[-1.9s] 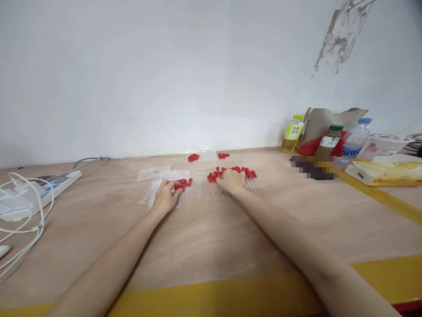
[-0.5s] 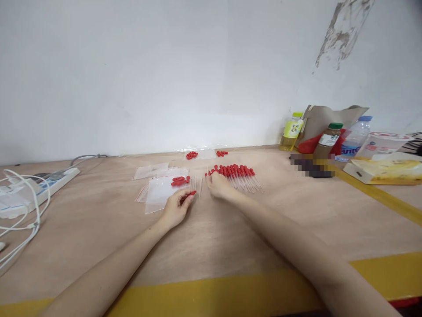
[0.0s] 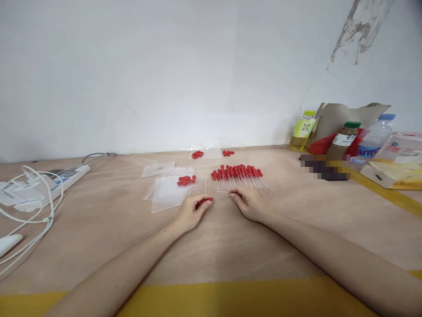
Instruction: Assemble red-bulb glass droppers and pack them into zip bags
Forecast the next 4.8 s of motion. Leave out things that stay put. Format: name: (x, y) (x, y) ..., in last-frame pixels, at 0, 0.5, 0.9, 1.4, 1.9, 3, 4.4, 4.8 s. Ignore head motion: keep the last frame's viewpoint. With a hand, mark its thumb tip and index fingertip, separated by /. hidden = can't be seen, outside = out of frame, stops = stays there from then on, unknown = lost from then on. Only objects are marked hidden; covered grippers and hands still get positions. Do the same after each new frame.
red rubber bulb: (207, 200) (209, 200) (211, 201) (214, 207) (211, 208) (218, 168) hidden hidden
clear glass dropper tube: (226, 195) (223, 197) (223, 200) (224, 204) (223, 207) (222, 180) hidden hidden
red rubber bulb: hidden hidden hidden hidden hidden hidden (188, 182) (212, 204)
clear glass dropper tube: hidden hidden hidden hidden hidden hidden (226, 173) (230, 194)
left hand: (211, 202)/(214, 201) (212, 201)/(215, 200) (214, 202)/(218, 203) (217, 208)/(221, 210) (218, 210)/(219, 212) (185, 185)/(188, 180) (192, 183)/(192, 183) (211, 204)/(218, 202)
right hand: (233, 195)/(228, 195) (231, 199)/(228, 201) (229, 202)/(227, 203) (229, 202)/(225, 204) (227, 205)/(229, 213) (218, 177)/(221, 181) (228, 178)/(228, 181) (237, 198)/(234, 198)

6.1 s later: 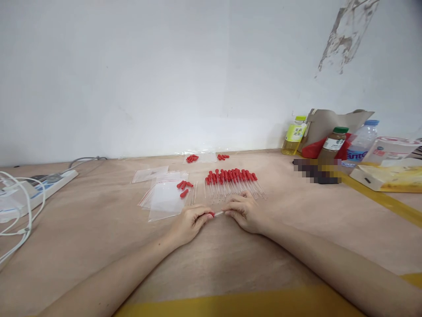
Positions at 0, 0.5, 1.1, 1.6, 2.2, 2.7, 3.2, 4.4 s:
red rubber bulb: (210, 214) (208, 217) (207, 211) (242, 169) (245, 174) hidden hidden hidden
clear glass dropper tube: (221, 212) (221, 215) (215, 212) (248, 179) hidden hidden hidden hidden
red rubber bulb: (185, 194) (185, 194) (185, 194) (185, 194) (183, 194) (182, 193) (189, 191) (208, 209)
clear glass dropper tube: hidden hidden hidden hidden hidden hidden (200, 190) (222, 209)
left hand: (212, 214)/(216, 217) (214, 218)/(215, 220) (208, 213)/(214, 210) (191, 198)/(187, 194) (186, 196)/(186, 194) (185, 194)/(183, 195) (188, 196)/(194, 189) (212, 211)/(214, 211)
right hand: (227, 211)/(223, 214) (226, 213)/(227, 219) (220, 215)/(220, 223) (246, 177)/(253, 184) (241, 179)/(247, 185) (204, 187)/(205, 187) (205, 189)/(207, 191) (231, 211)/(230, 214)

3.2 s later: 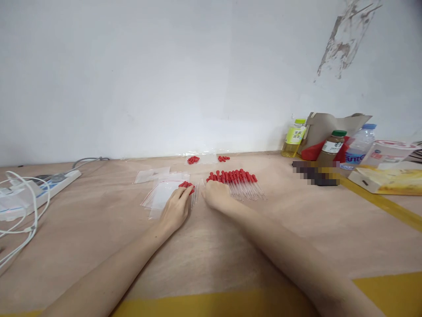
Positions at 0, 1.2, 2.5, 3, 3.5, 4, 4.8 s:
red rubber bulb: (191, 191) (210, 209) (220, 201) (217, 176) hidden hidden hidden
clear glass dropper tube: (201, 190) (223, 209) (231, 209) (220, 187) hidden hidden hidden
clear glass dropper tube: hidden hidden hidden hidden hidden (198, 194) (220, 181)
left hand: (190, 196)/(195, 189) (213, 211)/(215, 211) (205, 204)/(207, 196) (183, 195)/(177, 200) (187, 197)/(180, 199) (187, 190)/(193, 186) (196, 186)/(196, 188)
right hand: (206, 190)/(208, 192) (231, 211)/(231, 215) (234, 211)/(236, 219) (218, 182)/(220, 188) (211, 186)/(215, 190) (198, 189)/(203, 188) (221, 183)/(222, 187)

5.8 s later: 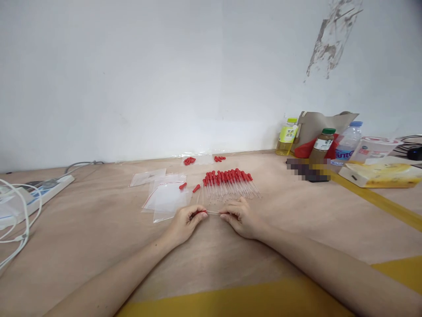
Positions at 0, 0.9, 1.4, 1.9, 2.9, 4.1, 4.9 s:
red rubber bulb: (202, 212) (204, 220) (235, 180) (229, 176) hidden hidden hidden
clear glass dropper tube: (215, 213) (214, 220) (243, 194) (232, 189) hidden hidden hidden
red rubber bulb: (196, 188) (196, 188) (196, 188) (196, 188) (195, 186) (202, 202) (209, 214)
clear glass dropper tube: hidden hidden hidden hidden (198, 196) (219, 201) (218, 211)
left hand: (206, 213)/(207, 217) (209, 222)/(211, 222) (184, 198)/(183, 195) (185, 200)/(184, 199) (194, 188)/(200, 183) (203, 204)/(206, 205) (211, 215)/(214, 217)
right hand: (223, 215)/(219, 217) (219, 217)/(219, 227) (238, 188)/(240, 194) (229, 182)/(232, 189) (201, 192)/(203, 190) (228, 203)/(226, 207) (226, 208)/(225, 212)

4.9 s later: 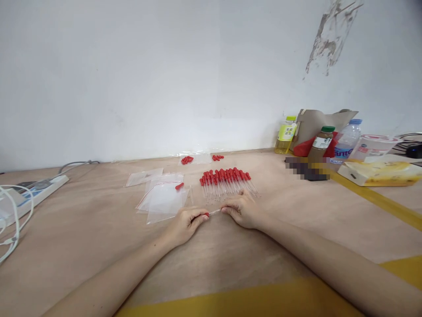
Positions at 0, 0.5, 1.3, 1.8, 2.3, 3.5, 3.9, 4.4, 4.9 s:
red rubber bulb: (206, 215) (203, 220) (205, 180) hidden hidden hidden hidden hidden hidden
clear glass dropper tube: (216, 211) (217, 217) (210, 194) hidden hidden hidden hidden hidden hidden
red rubber bulb: (179, 187) (179, 187) (179, 185) (181, 184) (179, 178) (205, 213) (209, 220) (208, 224) (215, 197)
clear glass dropper tube: hidden hidden hidden (193, 198) (193, 191) (216, 212) (218, 217) (217, 221) (228, 202)
left hand: (208, 215)/(211, 218) (210, 221)/(212, 223) (179, 188)/(179, 186) (179, 185)/(181, 184) (181, 182)/(185, 178) (208, 215)/(211, 215) (212, 222)/(215, 225) (212, 224)/(215, 227) (198, 208)/(196, 192)
right hand: (224, 208)/(222, 213) (221, 215)/(226, 225) (207, 190)/(213, 196) (193, 188)/(200, 188) (197, 191)/(200, 191) (224, 213)/(222, 217) (225, 214)/(225, 218) (222, 217)/(226, 229) (232, 203)/(229, 206)

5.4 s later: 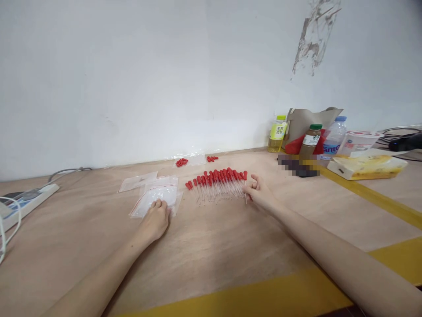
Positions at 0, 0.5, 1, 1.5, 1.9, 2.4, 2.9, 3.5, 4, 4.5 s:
red rubber bulb: (245, 175) (261, 176) (255, 181) (262, 191) (257, 196) (242, 213) (233, 218) stops
clear glass dropper tube: (245, 192) (249, 190) (242, 195) (248, 205) (241, 210) (226, 222) (218, 224) (216, 222) stops
clear zip bag: (160, 202) (176, 216) (217, 232) (223, 227) (221, 226) (222, 226) (224, 225) (225, 222) stops
left hand: (170, 207)/(169, 211) (176, 212)/(189, 201) (201, 257)/(221, 237) (215, 246)/(223, 223) (215, 244)/(223, 219) (216, 244)/(222, 213) (217, 238)/(220, 209) (205, 232)/(212, 221) (200, 229)/(207, 210) (202, 230)/(210, 218)
right hand: (243, 189)/(246, 176) (250, 177)/(250, 182) (247, 183)/(252, 176) (258, 189)/(260, 188) (252, 192)/(255, 193) (240, 220)/(238, 213) (235, 224)/(232, 219) (239, 213)/(235, 216) (227, 178)/(230, 181) (228, 173)/(231, 179)

